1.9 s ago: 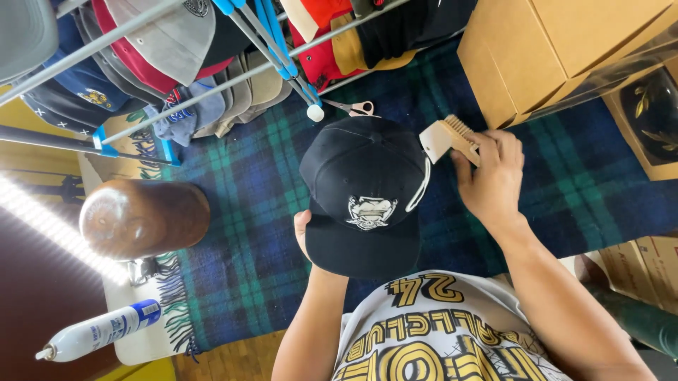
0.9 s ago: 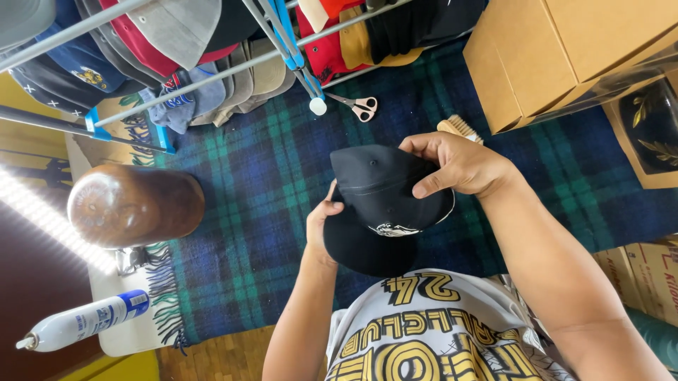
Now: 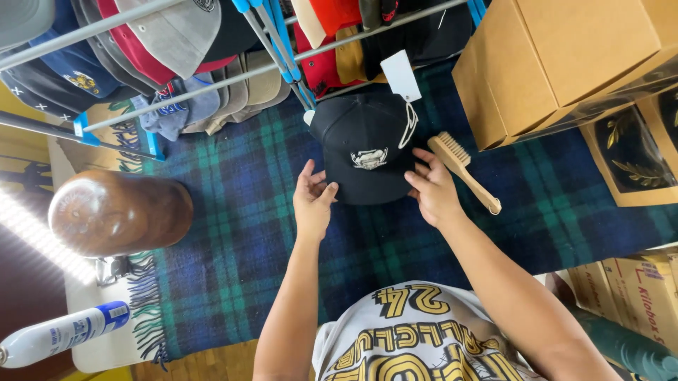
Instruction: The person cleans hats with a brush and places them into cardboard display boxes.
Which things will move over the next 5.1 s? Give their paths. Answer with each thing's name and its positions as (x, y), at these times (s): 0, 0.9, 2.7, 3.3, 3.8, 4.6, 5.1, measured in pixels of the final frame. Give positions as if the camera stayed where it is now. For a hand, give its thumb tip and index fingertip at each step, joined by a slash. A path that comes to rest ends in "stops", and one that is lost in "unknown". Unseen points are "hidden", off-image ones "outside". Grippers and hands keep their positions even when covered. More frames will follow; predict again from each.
cardboard display box with clear window: hidden hidden hidden (379, 139) (365, 181) (397, 164) (381, 223)
left hand: (335, 186)/(309, 161) (364, 191)/(336, 165) unknown
right hand: (406, 174)/(415, 152) (438, 69)/(463, 17) unknown

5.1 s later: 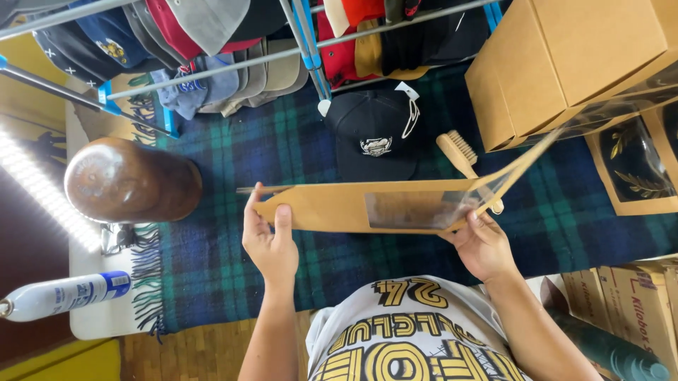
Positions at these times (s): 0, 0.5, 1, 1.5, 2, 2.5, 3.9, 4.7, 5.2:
cardboard display box with clear window: (387, 204) (381, 205) (398, 226) (402, 215) (398, 215) (364, 248) (432, 227) (429, 224) (434, 215)
left hand: (285, 207)/(259, 186) (306, 231)/(277, 205) (317, 243)/(304, 214) (329, 263)/(318, 255) (338, 257)/(318, 238) (320, 295)/(328, 244) (439, 230)/(417, 216) (422, 242)/(405, 234) (423, 209)/(382, 166)
right hand: (471, 211)/(461, 203) (497, 219)/(502, 228) (318, 259)/(313, 193) (311, 254)/(302, 213) (309, 222)/(326, 206) (448, 132)/(417, 135) (436, 294)/(435, 280) (449, 260)/(448, 261) (439, 275)/(433, 258)

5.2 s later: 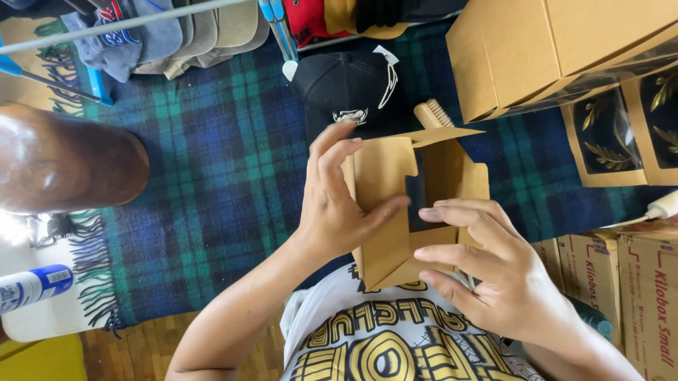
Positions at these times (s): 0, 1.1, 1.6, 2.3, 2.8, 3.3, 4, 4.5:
cardboard display box with clear window: (418, 206) (419, 209) (411, 204) (409, 206) (391, 204) (387, 204) (388, 206) (367, 211)
left hand: (405, 196)/(360, 149) (393, 205)/(396, 168) (388, 195)/(390, 167) (390, 190)/(382, 179) (387, 192)/(390, 163) (382, 189)/(385, 164) (361, 180)/(370, 154) (369, 196)/(345, 132)
right hand: (424, 273)/(418, 254) (443, 139)/(423, 128) (423, 182)/(422, 157) (432, 173)/(441, 140) (397, 203)/(405, 171) (390, 195)/(396, 167) (387, 179)/(389, 162) (451, 157)/(438, 141)

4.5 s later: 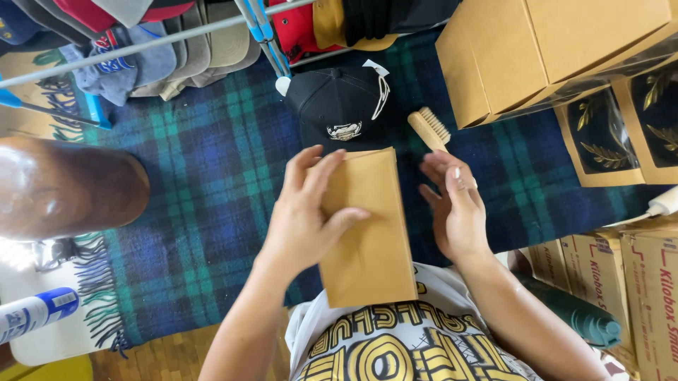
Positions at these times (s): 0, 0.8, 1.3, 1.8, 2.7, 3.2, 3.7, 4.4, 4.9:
black cap with white skull logo: (339, 108) (339, 108) (339, 108) (339, 108) (339, 108) (339, 108) (339, 108) (328, 100) (515, 57)
cardboard display box with clear window: (366, 228) (311, 207) (381, 227) (383, 207) (364, 189) (324, 208) (314, 222) (258, 220) (282, 199)
left hand: (367, 213)/(340, 150) (229, 193)/(248, 173) (233, 178)/(238, 139) (292, 201)/(295, 204) (306, 184)/(290, 160) (246, 217)/(238, 186) (240, 220)/(246, 211) (191, 241)/(192, 227) (214, 219)/(220, 201)
right hand: (448, 169)/(435, 152) (401, 200)/(389, 183) (418, 237)/(403, 212) (377, 225)/(380, 193) (439, 185)/(438, 146) (401, 207)/(391, 170) (407, 168)/(385, 154) (357, 142)/(343, 137) (565, 121)/(574, 86)

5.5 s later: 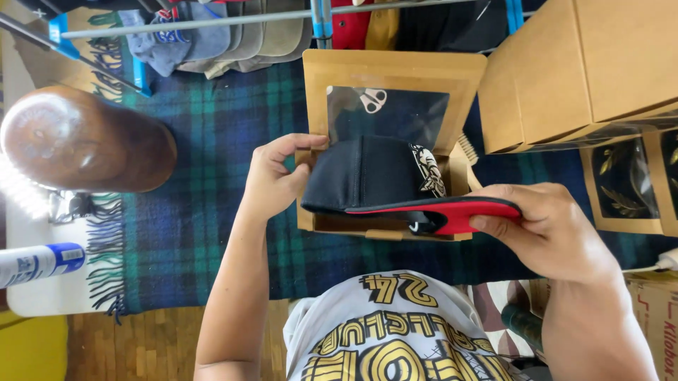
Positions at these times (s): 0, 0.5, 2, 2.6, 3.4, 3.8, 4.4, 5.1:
cardboard display box with clear window: (387, 159) (385, 182) (400, 168) (390, 160) (402, 196) (401, 183) (394, 185) (393, 185)
left hand: (302, 164)/(326, 142) (311, 194)/(325, 195) (364, 192)/(338, 141) (339, 187)/(342, 147) (326, 187)/(340, 166) (347, 225)/(339, 196) (340, 225)/(339, 211) (346, 223)/(328, 217)
right hand: (475, 222)/(464, 206) (450, 214)/(441, 198) (487, 160)/(499, 144) (425, 173)/(441, 134) (444, 250)/(450, 196) (443, 212)/(448, 197) (444, 220)/(439, 214) (440, 220)/(448, 217)

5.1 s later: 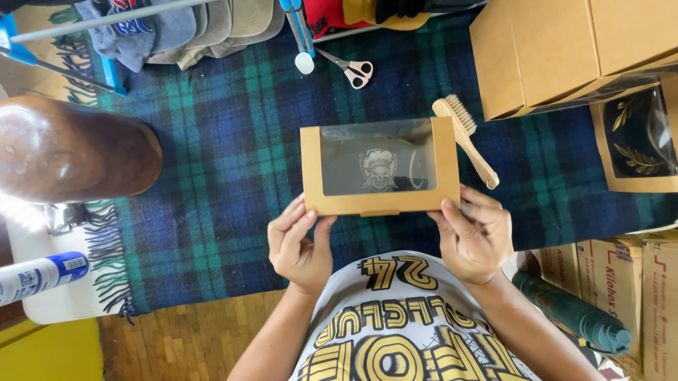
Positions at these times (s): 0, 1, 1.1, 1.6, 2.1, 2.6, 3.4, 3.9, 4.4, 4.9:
black cap with white skull logo: (376, 171) (366, 110) (366, 110) (365, 110) (367, 109) (367, 142) (380, 156) outside outside outside
cardboard display box with clear window: (379, 167) (366, 103) (366, 103) (365, 103) (366, 102) (367, 143) (372, 140) outside outside outside
left hand: (333, 212)/(313, 209) (365, 153)/(365, 146) (365, 152)/(365, 148) (362, 147)/(357, 153) (368, 146)/(348, 145) (321, 184)/(291, 151) (352, 250)/(328, 218) outside outside outside
right hand: (434, 200)/(442, 197) (422, 135)/(432, 122) (422, 134)/(433, 122) (423, 135)/(433, 126) (424, 139)/(431, 130) (427, 180)/(446, 145) (451, 216)/(488, 166) outside outside outside

